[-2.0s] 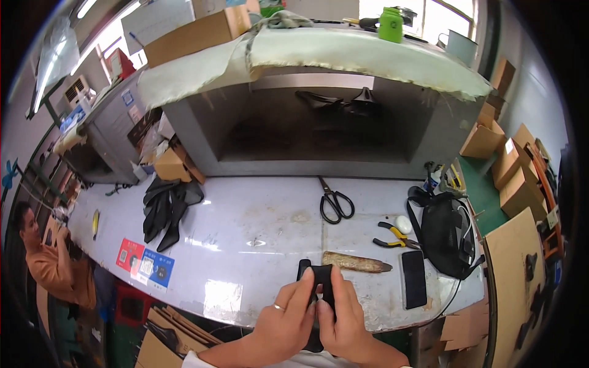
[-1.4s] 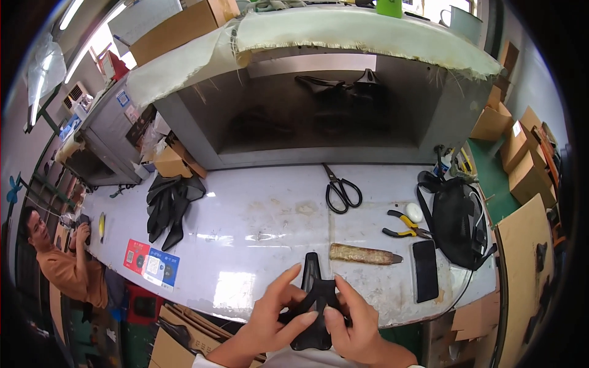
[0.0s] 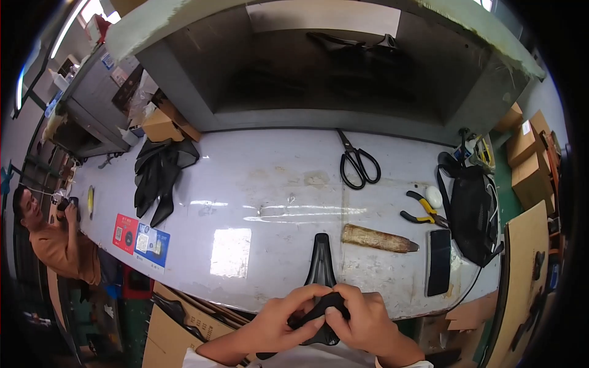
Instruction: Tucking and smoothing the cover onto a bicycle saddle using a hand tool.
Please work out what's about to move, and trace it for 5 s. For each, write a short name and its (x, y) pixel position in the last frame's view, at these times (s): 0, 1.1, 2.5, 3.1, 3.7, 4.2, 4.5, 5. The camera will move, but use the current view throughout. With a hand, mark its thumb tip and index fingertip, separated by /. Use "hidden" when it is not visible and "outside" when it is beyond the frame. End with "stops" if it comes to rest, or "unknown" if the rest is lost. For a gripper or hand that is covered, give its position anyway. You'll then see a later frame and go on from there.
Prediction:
black saddle cover: (320, 310) (319, 290) (339, 289) (337, 292) (327, 295) (325, 289) stops
black bicycle saddle: (321, 279) (318, 250) (324, 283) (323, 288) (321, 279) (322, 280) stops
left hand: (321, 320)/(325, 288) (307, 277)/(313, 248) (324, 260)/(329, 228) (326, 260)/(331, 229) (307, 312)/(333, 280) (310, 358)/(309, 351) (314, 341)/(309, 294) (315, 343)/(312, 300)
right hand: (328, 309)/(333, 289) (339, 280)/(332, 253) (341, 325)/(343, 317) (339, 345)/(348, 302) (337, 340)/(345, 304) (335, 335)/(345, 297) (332, 337)/(343, 296) (329, 343)/(342, 299)

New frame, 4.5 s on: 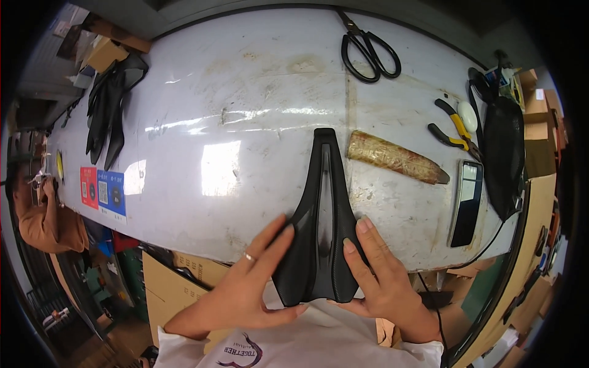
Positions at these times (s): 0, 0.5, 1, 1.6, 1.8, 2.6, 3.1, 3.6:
black saddle cover: (320, 235) (320, 235) (318, 244) (303, 282) (302, 298) (331, 290) (336, 271) (321, 256)
black bicycle saddle: (323, 235) (322, 235) (321, 244) (303, 282) (302, 298) (331, 290) (336, 271) (321, 256)
left hand: (308, 308)/(300, 240) (310, 304)/(305, 247) (274, 253)/(276, 224) (283, 272)/(294, 269) (291, 290)/(288, 293) (317, 300)/(317, 302) (278, 264)/(309, 256) (291, 224)/(306, 205)
right hand: (332, 296)/(348, 242) (327, 303)/(346, 246) (330, 299)/(348, 253) (334, 338)/(334, 303) (344, 352)/(342, 302) (339, 287)/(325, 277) (354, 291)/(336, 275) (392, 227)/(367, 212)

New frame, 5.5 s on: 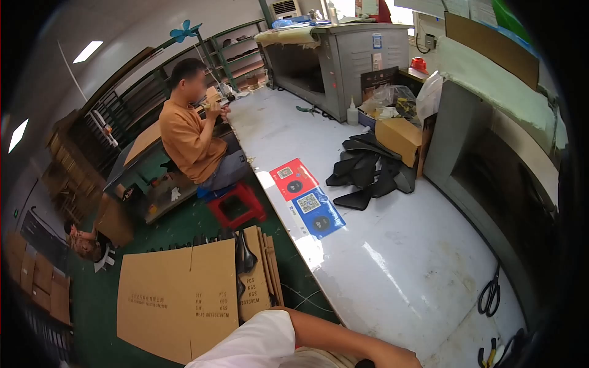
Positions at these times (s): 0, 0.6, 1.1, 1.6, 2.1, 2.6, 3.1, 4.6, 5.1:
black saddle cover: (364, 363) outside outside outside outside outside outside outside outside
black bicycle saddle: (364, 363) outside outside outside outside outside outside outside outside
left hand: outside outside outside outside outside outside outside outside (386, 361)/(392, 357)

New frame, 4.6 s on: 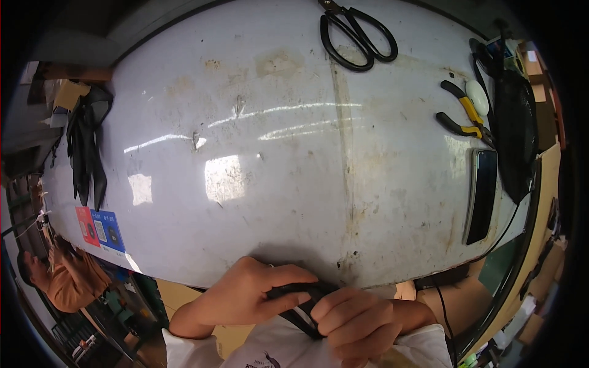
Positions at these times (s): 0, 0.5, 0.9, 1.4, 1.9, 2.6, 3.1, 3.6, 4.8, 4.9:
black saddle cover: (300, 304) (304, 303) (307, 290) (354, 302) (352, 296) (304, 290) stops
black bicycle saddle: (300, 304) (304, 303) (307, 290) (354, 302) (352, 296) (304, 290) stops
tape-wrapped flat hand tool: hidden (419, 350) (440, 317) (362, 347) (353, 352) (323, 349) (304, 351) (311, 346) (377, 348) (383, 347)
left hand: (306, 300)/(314, 282) (289, 287)/(294, 270) (276, 317)/(271, 288) (333, 327)/(337, 311) (320, 329)/(344, 309) (299, 330)/(298, 291) (292, 329)/(309, 293) (293, 334)/(305, 290) (276, 323)/(282, 294) (275, 321)/(281, 292)
right hand: outside/(341, 352) (394, 358)/(389, 335) (417, 308)/(420, 277) outside outside outside outside outside (345, 363)/(347, 351) (349, 351)/(352, 341)

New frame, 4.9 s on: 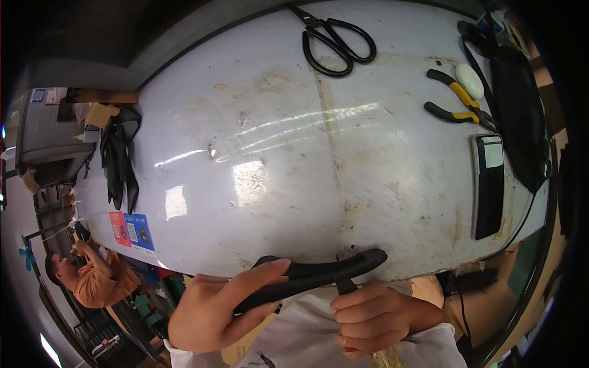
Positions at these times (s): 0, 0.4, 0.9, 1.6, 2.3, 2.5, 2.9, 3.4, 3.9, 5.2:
black saddle cover: (299, 280) (275, 272) (284, 279) (270, 300) (257, 303) (254, 302) (312, 255) (356, 302) (354, 298) (340, 301)
black bicycle saddle: (299, 280) (275, 272) (284, 279) (270, 300) (257, 303) (254, 302) (312, 255) (356, 302) (354, 298) (340, 301)
tape-wrapped flat hand tool: (377, 345) (389, 345) (446, 331) (352, 359) (335, 360) (343, 360) (408, 289) (361, 323) hidden (412, 355)
left hand: (271, 305)/(277, 278) (350, 269)/(321, 267) (350, 282)/(316, 289) (289, 322)/(250, 312) (261, 316)/(232, 307) (230, 312)/(233, 307) (267, 262)/(263, 239) (359, 290)/(356, 270) (351, 299)/(354, 272) (337, 293)/(339, 273)
right hand: (341, 345)/(346, 336) (356, 329)/(360, 324) (414, 326)/(416, 293) (304, 328)/(334, 307) (306, 334)/(329, 330) (315, 341)/(328, 334) (374, 304)/(386, 287) outside outside/(343, 356) (354, 354)/(364, 343)

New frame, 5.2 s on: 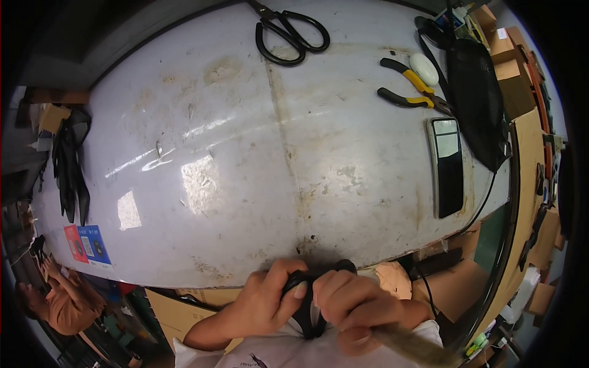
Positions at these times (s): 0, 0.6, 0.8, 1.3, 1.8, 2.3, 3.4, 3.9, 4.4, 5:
black saddle cover: (309, 296) (319, 298) (341, 302) (345, 297) (343, 296) (347, 294) (349, 294) (346, 304) (342, 294) (359, 281)
black bicycle saddle: (309, 296) (319, 298) (341, 302) (345, 297) (343, 296) (347, 294) (349, 294) (346, 304) (342, 294) (359, 281)
tape-wrapped flat hand tool: (400, 339) (357, 311) (362, 315) (402, 363) (354, 311) (343, 318) (320, 324) outside (427, 315) (437, 321)
left hand: (304, 288)/(303, 267) (323, 291)/(313, 277) (343, 306)/(331, 287) (337, 313)/(315, 305) (335, 316)/(312, 313) (336, 319)/(307, 315) (334, 317)/(319, 311) (333, 324)/(337, 303) (331, 330)/(329, 294) (358, 328)/(370, 291)
right hand: (338, 348)/(345, 334) outside outside outside/(386, 356) outside outside outside outside/(398, 333) (357, 329)/(371, 279) (370, 334)/(389, 294)

